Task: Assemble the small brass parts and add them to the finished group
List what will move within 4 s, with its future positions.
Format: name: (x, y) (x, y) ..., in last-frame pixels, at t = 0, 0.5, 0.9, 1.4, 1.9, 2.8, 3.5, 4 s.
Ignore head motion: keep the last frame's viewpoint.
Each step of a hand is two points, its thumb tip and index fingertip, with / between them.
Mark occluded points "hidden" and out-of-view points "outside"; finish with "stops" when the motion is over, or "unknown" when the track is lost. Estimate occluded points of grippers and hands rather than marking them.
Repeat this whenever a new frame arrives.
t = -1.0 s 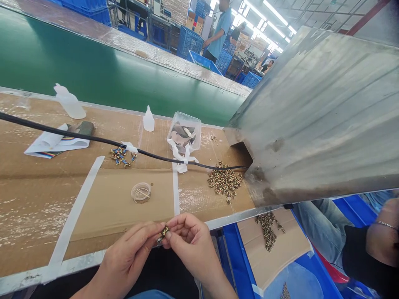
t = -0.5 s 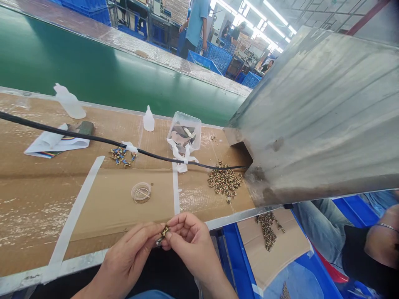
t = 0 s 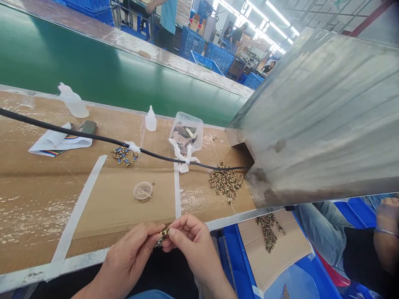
left hand: (158, 238)/(164, 230) (161, 234)/(164, 244) (161, 226)/(162, 243) (162, 226)/(158, 245) (161, 226)/(158, 246) (161, 229)/(164, 238) (156, 232)/(162, 224) (156, 234)/(162, 224)

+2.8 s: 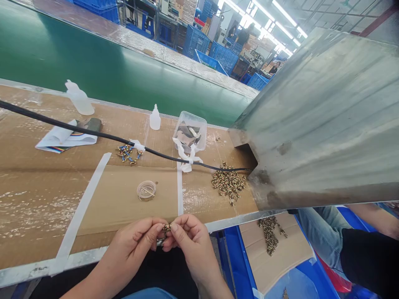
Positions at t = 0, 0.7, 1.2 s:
left hand: (164, 228)/(167, 237) (159, 231)/(165, 223) (159, 233)/(164, 223)
right hand: (171, 223)/(171, 229) (169, 230)/(170, 228) (168, 234)/(170, 228)

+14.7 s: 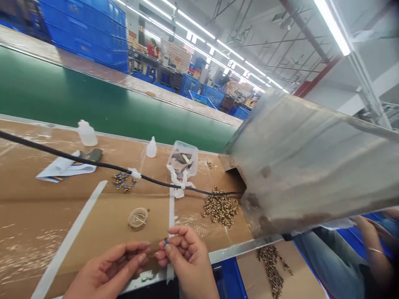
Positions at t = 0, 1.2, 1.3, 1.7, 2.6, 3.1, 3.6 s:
small blue-sleeved insert: (166, 241) (119, 248) (117, 242) (116, 232) (116, 234) stops
wooden toothpick: (140, 220) (140, 220) (140, 220) (138, 221) (131, 231) stops
left hand: (143, 260)/(146, 248) (117, 247)/(120, 247) (114, 244)/(118, 243) (118, 234)/(119, 232) (116, 239)/(118, 234) (117, 238)/(118, 233) (119, 237)/(121, 235)
right hand: (166, 245)/(169, 234) (129, 252)/(123, 254) (139, 243)/(136, 243) (142, 225)/(137, 223) (146, 226)/(139, 232) (139, 233)/(133, 237) (143, 228)/(138, 233)

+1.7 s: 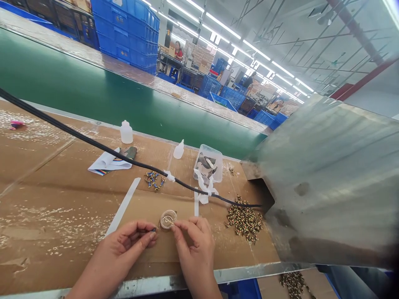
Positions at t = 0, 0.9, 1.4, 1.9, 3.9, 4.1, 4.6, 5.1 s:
small blue-sleeved insert: (155, 230) (154, 232) (154, 232) (155, 234) (167, 249) (166, 250) (165, 253) (167, 255)
wooden toothpick: (170, 222) (167, 232) (164, 234) (165, 233) (173, 221) stops
small brass fitting: hidden hidden hidden hidden (217, 235) (197, 242) (184, 250) (177, 253)
left hand: (159, 234)/(156, 230) (155, 237)/(154, 232) (156, 237)/(155, 231) (160, 237)/(159, 234) (166, 254)/(163, 247) (167, 257)/(166, 249) (165, 256)/(167, 253) (165, 258)/(170, 257)
right hand: (176, 227)/(173, 225) (184, 231)/(178, 236) (179, 238)/(173, 240) (182, 233)/(177, 237) (220, 236)/(217, 234) (201, 245)/(200, 241) (186, 250)/(183, 247) (177, 257)/(176, 249)

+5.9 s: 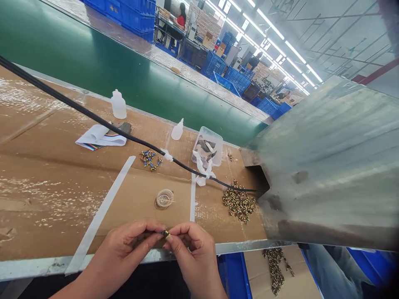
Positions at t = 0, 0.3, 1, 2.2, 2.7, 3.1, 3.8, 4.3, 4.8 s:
left hand: (160, 236)/(164, 236) (160, 236)/(166, 235) (163, 236)/(166, 233) (162, 237)/(164, 247) (161, 235)/(165, 242) (162, 236)/(164, 245) (160, 239)/(163, 248) (162, 234)/(167, 240) (161, 239)/(163, 248)
right hand: (169, 235)/(168, 237) (170, 235)/(168, 239) (171, 237)/(169, 239) (171, 241)/(168, 247) (172, 236)/(169, 241) (168, 237)/(168, 243) (168, 240)/(166, 247) (172, 236)/(169, 244) (173, 239)/(164, 248)

